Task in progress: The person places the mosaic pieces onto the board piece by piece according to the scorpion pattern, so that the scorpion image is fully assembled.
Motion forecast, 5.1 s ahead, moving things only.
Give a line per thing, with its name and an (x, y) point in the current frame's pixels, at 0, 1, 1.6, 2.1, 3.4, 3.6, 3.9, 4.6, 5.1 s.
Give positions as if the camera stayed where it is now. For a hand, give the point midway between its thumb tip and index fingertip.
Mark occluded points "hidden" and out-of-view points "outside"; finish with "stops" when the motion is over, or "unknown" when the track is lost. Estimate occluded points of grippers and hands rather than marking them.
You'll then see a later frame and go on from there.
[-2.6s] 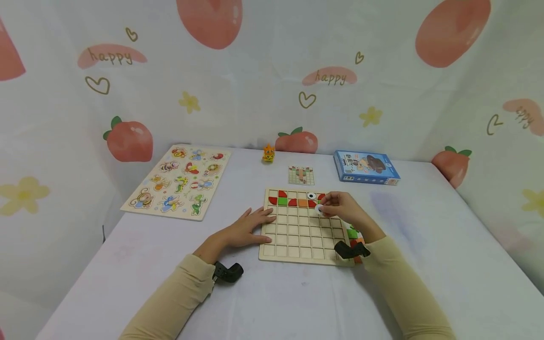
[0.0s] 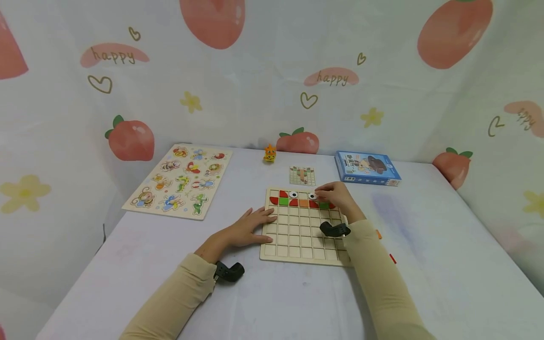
green square tile: (358, 226) (358, 226) (358, 226) (357, 226) (350, 217) (342, 213) (330, 209) (314, 212) (314, 212)
right hand: (314, 191) (349, 204) (356, 226) (357, 229) (349, 214) (340, 210) (327, 206) (312, 209) (314, 208)

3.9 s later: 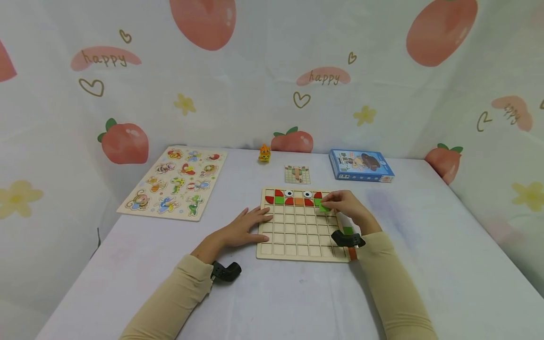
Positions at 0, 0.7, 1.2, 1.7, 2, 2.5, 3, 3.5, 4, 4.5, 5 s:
green square tile: (325, 207) (309, 210) stops
green square tile: (348, 230) (348, 230) (348, 230) (348, 230) (348, 230) (348, 230) (348, 230) (348, 227) (333, 218) (315, 211) (293, 207)
right hand: (321, 204) (307, 207) (309, 206) (327, 213) (336, 217) (345, 229) (348, 233) (347, 225) (333, 217) (314, 209) (292, 204)

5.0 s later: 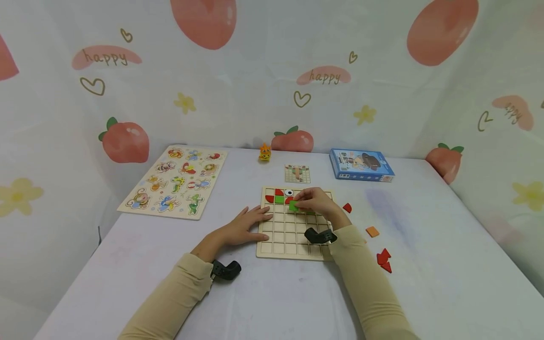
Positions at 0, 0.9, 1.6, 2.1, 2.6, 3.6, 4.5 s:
right hand: (292, 204) (287, 207) (303, 203) (330, 199) (344, 206) (342, 208) (339, 209)

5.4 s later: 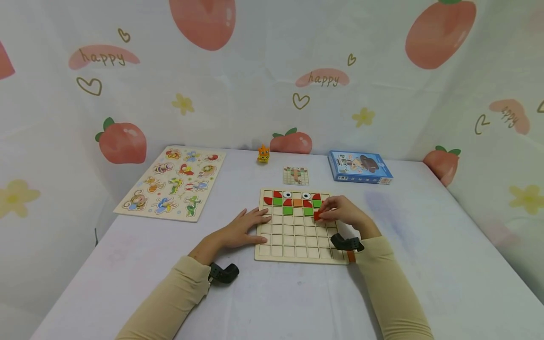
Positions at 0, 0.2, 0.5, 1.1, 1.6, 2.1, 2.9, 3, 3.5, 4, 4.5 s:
right hand: (318, 215) (313, 218) (311, 218) (310, 218) (319, 219) (337, 226) (348, 245) stops

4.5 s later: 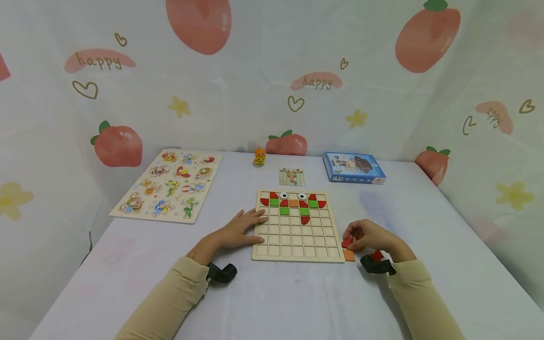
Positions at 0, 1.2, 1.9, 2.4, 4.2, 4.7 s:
red quarter-circle tile: (347, 243) (327, 227) (304, 214) (290, 214) (285, 218) (285, 218)
right hand: (345, 246) (323, 229) (300, 218) (286, 214) (283, 220) (284, 221)

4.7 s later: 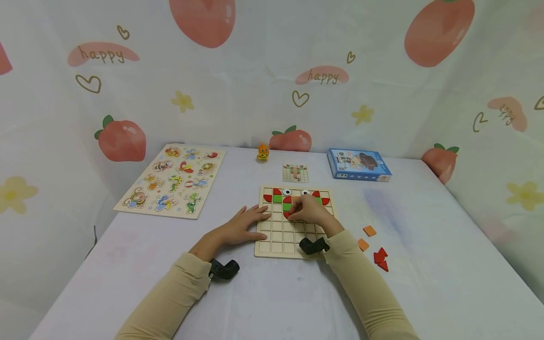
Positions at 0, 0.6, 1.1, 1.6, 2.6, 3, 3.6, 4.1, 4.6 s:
orange square tile: (370, 230) (370, 230) hidden hidden (369, 231) (369, 230) (369, 229) (360, 222) (337, 209)
right hand: (287, 218) (292, 218) (307, 221) (334, 225) (366, 229) (366, 231) (365, 230) (358, 220) (334, 207)

